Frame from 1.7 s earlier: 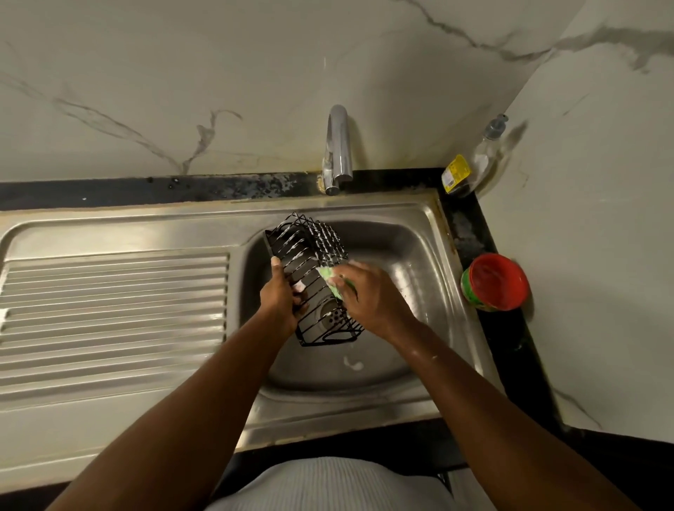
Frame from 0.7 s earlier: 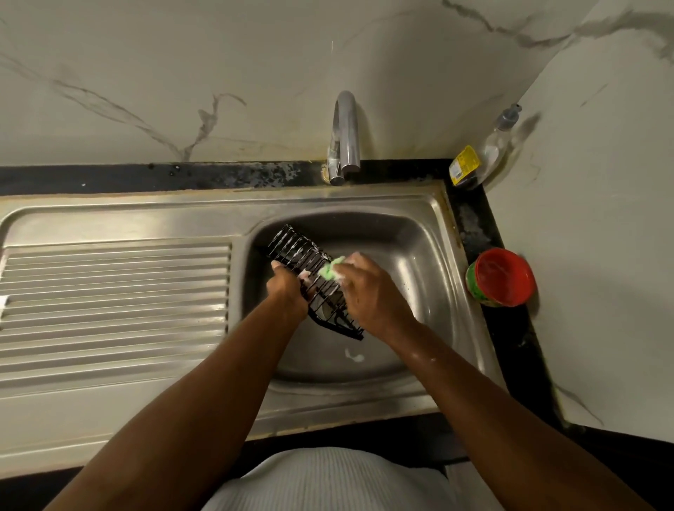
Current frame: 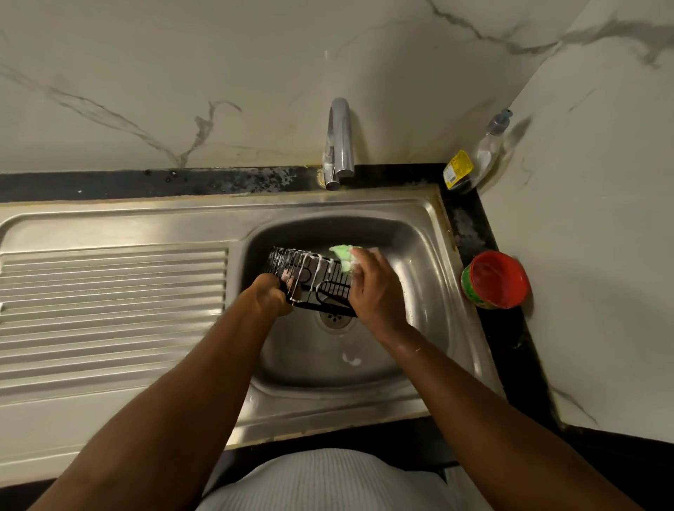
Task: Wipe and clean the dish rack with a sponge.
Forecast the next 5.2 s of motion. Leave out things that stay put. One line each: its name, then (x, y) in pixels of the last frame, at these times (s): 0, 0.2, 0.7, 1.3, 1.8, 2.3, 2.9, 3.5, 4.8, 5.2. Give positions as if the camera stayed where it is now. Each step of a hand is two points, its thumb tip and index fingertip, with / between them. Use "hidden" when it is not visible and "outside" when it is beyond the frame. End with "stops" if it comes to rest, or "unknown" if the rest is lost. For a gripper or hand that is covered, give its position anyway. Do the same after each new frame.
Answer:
black wire dish rack: (318, 281) (311, 283) (307, 262) (311, 267) (306, 267) (296, 268) (307, 268) (306, 250) (321, 276) (323, 278)
green soapy sponge: (343, 256) (336, 266) (326, 237) (356, 257) (348, 256) (339, 277) (324, 247) (324, 237) (348, 272) (314, 271)
left hand: (279, 285)/(287, 275) (265, 279)/(276, 273) (291, 235)/(318, 255) (267, 237)/(290, 252) (258, 236)/(290, 249) (246, 240)/(276, 252) (247, 259)/(261, 265) (297, 229)/(304, 246) (270, 261)/(289, 263) (269, 262)/(287, 265)
right hand: (355, 265)/(351, 251) (349, 272)/(347, 259) (326, 235)/(336, 235) (361, 255)/(363, 254) (356, 261)/(361, 252) (346, 283)/(354, 269) (327, 257)/(334, 248) (324, 241)/(332, 232) (354, 287)/(355, 265) (307, 282)/(312, 261)

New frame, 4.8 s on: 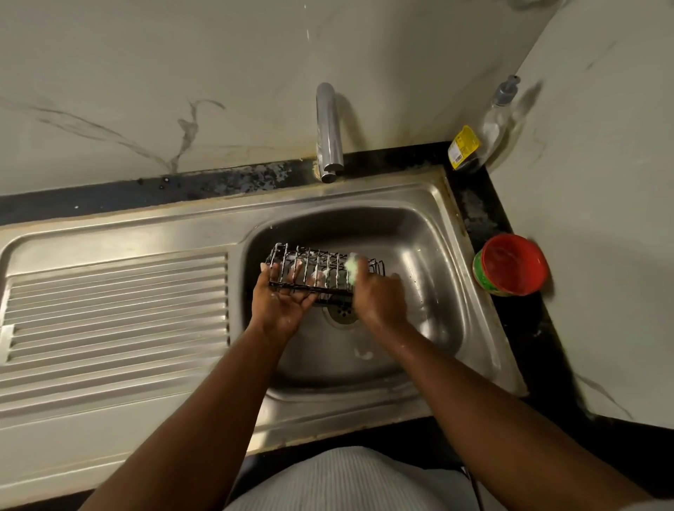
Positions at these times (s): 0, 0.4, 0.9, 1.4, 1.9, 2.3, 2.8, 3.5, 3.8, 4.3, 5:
black wire dish rack: (324, 274) (327, 276) (326, 273) (324, 275) (323, 281) (323, 279) (336, 281) (334, 283) (336, 286) (337, 285) (335, 279)
green soapy sponge: (353, 268) (317, 269) (319, 258) (340, 285) (384, 294) (378, 279) (364, 248) (361, 242) (358, 247) (373, 249) (370, 267)
left hand: (271, 263)/(290, 263) (269, 264)/(289, 265) (270, 260)/(292, 259) (267, 264)/(296, 262) (291, 251)/(309, 264) (320, 265)/(344, 284) (306, 252)/(321, 263) (347, 241)/(363, 252) (329, 251)/(346, 255) (320, 252)/(339, 253) (296, 247)/(331, 243)
right hand: (360, 282)/(360, 259) (310, 281)/(314, 259) (321, 276)/(318, 253) (348, 298)/(346, 275) (384, 301)/(397, 289) (384, 286)/(390, 269) (374, 257)/(372, 249) (367, 252)/(369, 241) (366, 256)/(364, 247) (380, 255)/(382, 245) (380, 278)/(383, 267)

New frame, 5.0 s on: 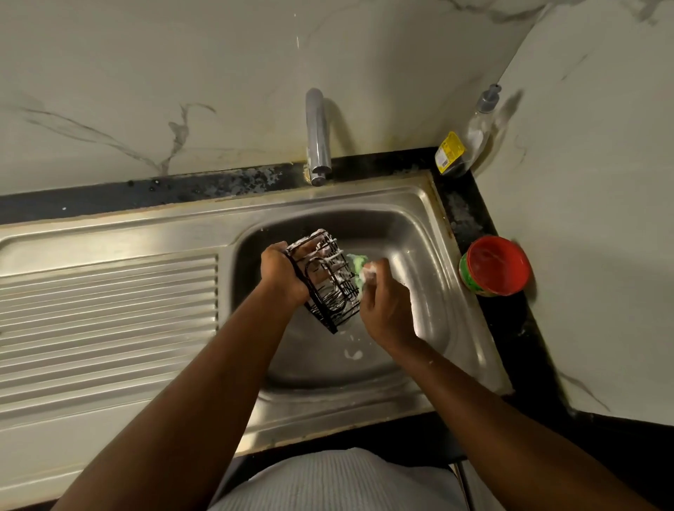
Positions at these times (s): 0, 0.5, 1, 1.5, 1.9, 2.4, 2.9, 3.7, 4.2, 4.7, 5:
black wire dish rack: (324, 280) (312, 252) (310, 258) (308, 262) (316, 269) (314, 264) (314, 265) (351, 287) (335, 285) (332, 301) (321, 294)
green soapy sponge: (359, 269) (348, 245) (313, 261) (326, 259) (352, 254) (340, 268) (357, 265) (379, 259) (371, 256) (307, 233) (354, 225)
left hand: (285, 249)/(320, 245) (321, 236)/(337, 247) (304, 237)/(323, 244) (293, 231)/(317, 238) (292, 232)/(318, 232) (292, 229)/(314, 228) (283, 229)/(301, 232) (295, 232)/(298, 257) (303, 256)/(303, 263) (316, 255)/(310, 251) (300, 256)/(293, 247)
right hand: (368, 279)/(371, 268) (353, 247)/(357, 229) (327, 281)/(324, 266) (327, 282)/(326, 265) (354, 269)/(354, 256) (342, 280)/(345, 260) (365, 272)/(366, 249) (380, 258)/(381, 246) (376, 253)/(375, 251) (312, 237)/(304, 211) (363, 228)/(359, 213)

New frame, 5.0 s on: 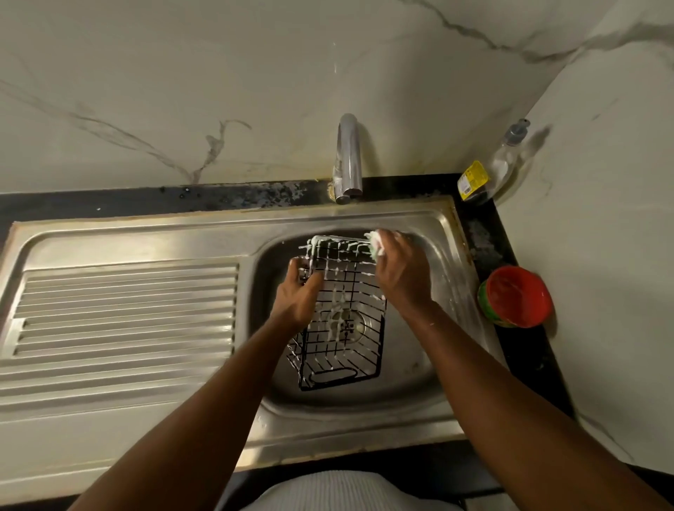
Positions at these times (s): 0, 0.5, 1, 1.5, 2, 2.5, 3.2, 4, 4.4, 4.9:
black wire dish rack: (338, 311) (341, 315) (343, 302) (337, 302) (333, 297) (334, 291) (320, 277) (306, 256) (314, 259) (316, 268)
green soapy sponge: (375, 244) (330, 247) (380, 238) (379, 245) (368, 263) (368, 253) (371, 301) (335, 323) (371, 288) (326, 322)
left hand: (320, 272)/(313, 262) (329, 265)/(311, 257) (327, 260)/(322, 260) (321, 263)/(312, 259) (305, 264)/(283, 255) (306, 260)/(301, 251) (290, 251)/(280, 253) (272, 245)/(255, 249) (281, 251)/(251, 254) (291, 235)/(265, 247)
right hand: (384, 249)/(381, 234) (343, 252)/(342, 227) (389, 244)/(390, 228) (389, 244)/(395, 239) (372, 274)/(378, 264) (371, 248)/(376, 251) (372, 302)/(374, 302) (335, 320)/(345, 332) (388, 284)/(394, 289) (333, 315)/(332, 318)

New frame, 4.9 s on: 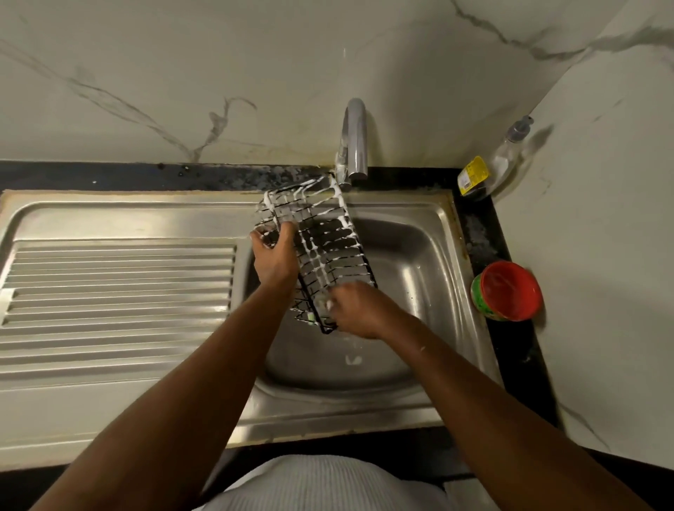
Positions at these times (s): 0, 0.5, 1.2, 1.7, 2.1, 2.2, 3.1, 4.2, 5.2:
black wire dish rack: (315, 253) (326, 287) (315, 287) (314, 283) (317, 284) (320, 285) (318, 275) (306, 251) (325, 278)
green soapy sponge: (322, 307) (328, 214) (353, 208) (335, 228) (335, 227) (342, 212) (342, 294) (356, 308) (375, 255)
left hand: (292, 217)/(264, 229) (281, 220)/(301, 236) (308, 224)/(299, 251) (302, 222)/(293, 247) (304, 219)/(297, 247) (311, 220)/(301, 248) (290, 212)/(288, 245) (272, 196)/(275, 235) (262, 233)/(299, 252)
right hand: (329, 300)/(328, 303) (344, 222)/(337, 212) (358, 213)/(358, 190) (335, 234)/(336, 215) (339, 233)/(349, 207) (344, 214)/(353, 194) (351, 304)/(347, 283) (369, 317)/(359, 299) (359, 269)/(359, 270)

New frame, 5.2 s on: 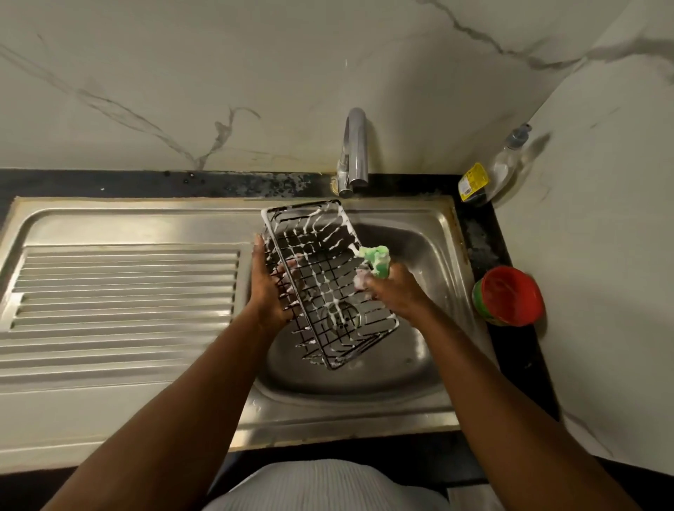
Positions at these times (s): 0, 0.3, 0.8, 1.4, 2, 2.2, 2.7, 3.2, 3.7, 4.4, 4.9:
black wire dish rack: (326, 283) (335, 280) (333, 288) (340, 293) (352, 298) (350, 304) (349, 297) (354, 294) (352, 280) (344, 282) (332, 279)
green soapy sponge: (376, 260) (385, 260) (379, 250) (333, 272) (348, 249) (328, 262) (354, 243) (331, 249) (335, 242) (315, 292) (312, 285)
left hand: (264, 239)/(301, 258) (278, 230)/(314, 263) (290, 236)/(294, 250) (303, 230)/(310, 249) (315, 229)/(297, 240) (327, 232)/(308, 243) (320, 232)/(291, 243) (323, 228)/(295, 236) (311, 216)/(298, 227) (301, 219)/(310, 232) (283, 219)/(296, 232)
right hand: (360, 274)/(361, 275) (376, 268)/(378, 262) (366, 253)/(393, 244) (320, 289)/(330, 264) (349, 252)/(352, 240) (310, 262)/(307, 269) (363, 249)/(357, 241) (330, 245)/(325, 247) (349, 250)/(348, 237) (317, 301)/(305, 296) (318, 284)/(313, 278)

